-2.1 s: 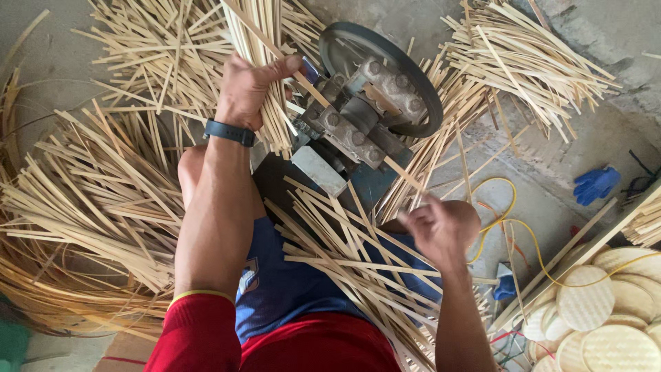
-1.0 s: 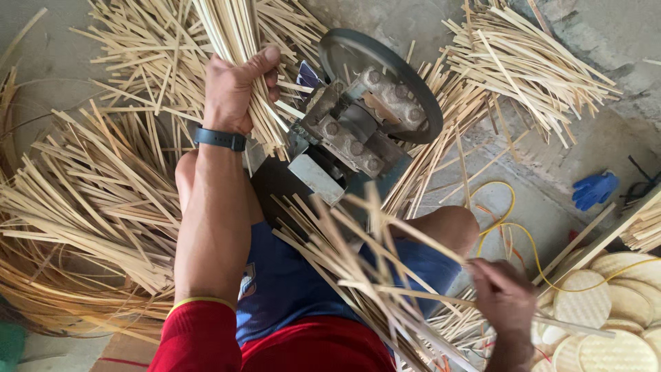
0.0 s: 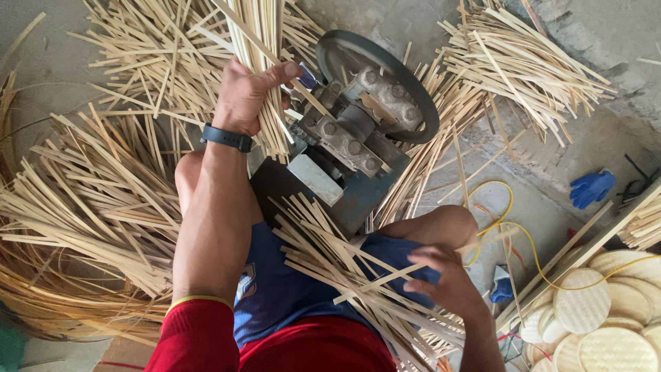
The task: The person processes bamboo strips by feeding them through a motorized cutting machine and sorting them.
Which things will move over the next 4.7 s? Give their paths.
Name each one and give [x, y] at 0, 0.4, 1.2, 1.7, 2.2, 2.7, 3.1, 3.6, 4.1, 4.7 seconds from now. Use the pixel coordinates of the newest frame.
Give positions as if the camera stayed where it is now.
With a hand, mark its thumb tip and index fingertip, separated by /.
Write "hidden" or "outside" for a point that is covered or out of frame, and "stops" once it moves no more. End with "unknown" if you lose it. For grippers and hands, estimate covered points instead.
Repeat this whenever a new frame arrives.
thick bundle of bamboo strips: [259, 60] [227, 52] [251, 56] [228, 52] [243, 51] [265, 50] [220, 51] [255, 52] [232, 50] [248, 48]
bamboo strip: hidden [440, 260] [303, 94] hidden hidden hidden hidden hidden hidden hidden
bamboo strip: hidden hidden hidden [446, 259] [412, 185] [277, 52] hidden hidden hidden hidden
bamboo strip: hidden hidden hidden [395, 243] [395, 243] [427, 253] [449, 222] [290, 79] hidden hidden
bamboo strip: hidden hidden hidden hidden hidden hidden hidden hidden [402, 226] [443, 212]
left hand: [290, 69]/[287, 60] [250, 37]/[253, 40] [286, 67]/[284, 60] [248, 37]/[252, 40] [277, 60]/[265, 47] [291, 59]/[292, 52] [251, 41]/[254, 48] [281, 62]/[273, 47] [251, 39]/[256, 38] [287, 62]/[277, 48]
right hand: [410, 280]/[414, 255] [448, 268]/[448, 260] [389, 235]/[396, 230] [446, 266]/[446, 253] [449, 220]/[455, 207] [425, 255]/[427, 248] [454, 221]/[456, 217] [399, 233]/[405, 220] [418, 255]/[416, 246] [426, 200]/[427, 187]

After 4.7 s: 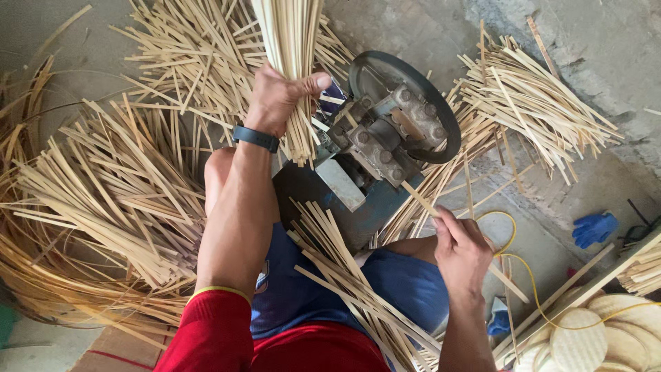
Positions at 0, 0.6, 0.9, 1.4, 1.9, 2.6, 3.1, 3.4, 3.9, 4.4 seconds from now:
thick bundle of bamboo strips: [292, 64] [292, 67] [280, 65] [274, 64] [297, 65] [274, 62] [295, 64] [264, 59] [273, 65] [298, 69]
loose bunch of bamboo strips: [353, 287] [361, 276] [372, 276] [363, 268] stops
bamboo strip: [454, 232] [311, 75] [306, 78] hidden hidden hidden hidden hidden hidden hidden
bamboo strip: hidden hidden hidden [474, 255] [313, 67] hidden hidden hidden hidden hidden
bamboo strip: hidden hidden hidden hidden hidden [453, 234] [315, 70] hidden hidden hidden
bamboo strip: hidden hidden hidden hidden hidden hidden hidden [451, 248] [447, 226] [291, 76]
left hand: [327, 80]/[317, 67] [321, 72]/[317, 61] [307, 60]/[303, 56] [303, 58]/[300, 56] [327, 75]/[322, 62] [306, 58]/[299, 53] [321, 70]/[315, 49] [290, 46]/[279, 37] [302, 60]/[293, 52] [323, 77]/[315, 71]
right hand: [438, 220]/[441, 207] [373, 299]/[381, 272] [400, 268]/[402, 251] [441, 229]/[445, 218] [397, 261]/[406, 244] [451, 229]/[450, 222] [416, 294]/[423, 276] [466, 265]/[467, 260] [438, 224]/[447, 216] [388, 267]/[400, 253]

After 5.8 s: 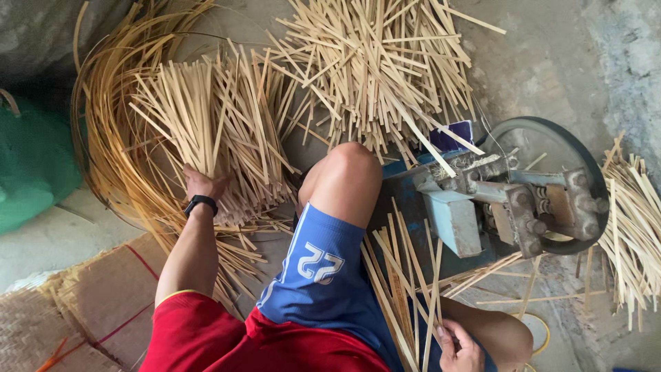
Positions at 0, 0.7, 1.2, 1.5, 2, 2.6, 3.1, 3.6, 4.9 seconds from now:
loose bunch of bamboo strips: [408, 289] [408, 289] [420, 322] [418, 322] [452, 314] [465, 309] stops
bamboo strip: [435, 300] [495, 311] outside [629, 361] hidden hidden hidden hidden hidden
bamboo strip: hidden hidden hidden hidden hidden outside outside [549, 353] [494, 158]
left hand: [231, 177]/[184, 165] [263, 136]/[220, 112] [430, 324]/[470, 325] [419, 330]/[436, 316] [450, 304]/[470, 291] [439, 173]/[441, 166] [493, 121]/[487, 111] [495, 122]/[488, 112] [499, 109]/[496, 116]
right hand: [442, 329]/[442, 323] [512, 356]/[515, 348] outside outside [449, 341]/[471, 330] outside outside outside [467, 315]/[483, 305]

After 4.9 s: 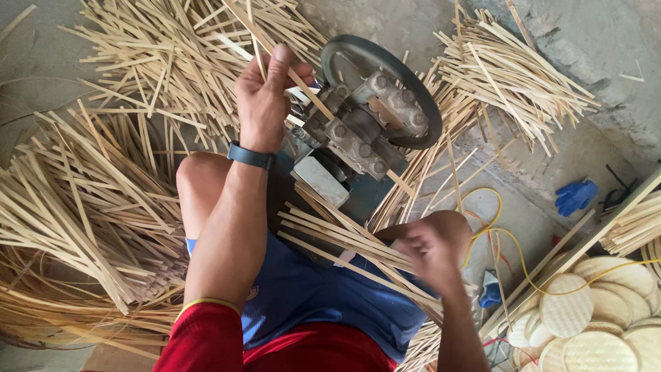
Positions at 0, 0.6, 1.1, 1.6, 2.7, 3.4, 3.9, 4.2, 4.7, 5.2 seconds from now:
thin bundle of bamboo strips: [258, 60] [236, 54] [248, 59] [267, 64] [267, 60] [254, 67] [255, 64] [240, 67] [255, 66] [265, 66]
bamboo strip: [315, 100] [256, 65] hidden hidden hidden hidden hidden hidden hidden hidden
bamboo strip: hidden [403, 254] [448, 230] [287, 75] hidden hidden hidden hidden hidden hidden
bamboo strip: hidden hidden hidden [404, 267] [291, 77] hidden hidden hidden hidden hidden
bamboo strip: hidden hidden hidden hidden [418, 252] [397, 185] [270, 68] hidden hidden hidden
bamboo strip: hidden hidden hidden hidden hidden hidden [406, 257] [412, 260] [453, 233] [283, 76]
left hand: [280, 53]/[292, 58] [230, 40]/[254, 47] [272, 53]/[274, 62] [275, 51]/[293, 61] [280, 52]/[292, 61] [288, 59]/[280, 61] [264, 51]/[277, 61] [229, 45]/[249, 41] [285, 61]/[283, 65] [282, 59]/[292, 71]
right hand: [396, 242]/[406, 224] [409, 260]/[407, 253] [459, 241]/[462, 235] [389, 265]/[393, 257] [408, 250]/[410, 242] [427, 220]/[438, 206] [406, 257]/[405, 254] [431, 268]/[433, 262] [458, 243]/[457, 234] [410, 251]/[411, 244]

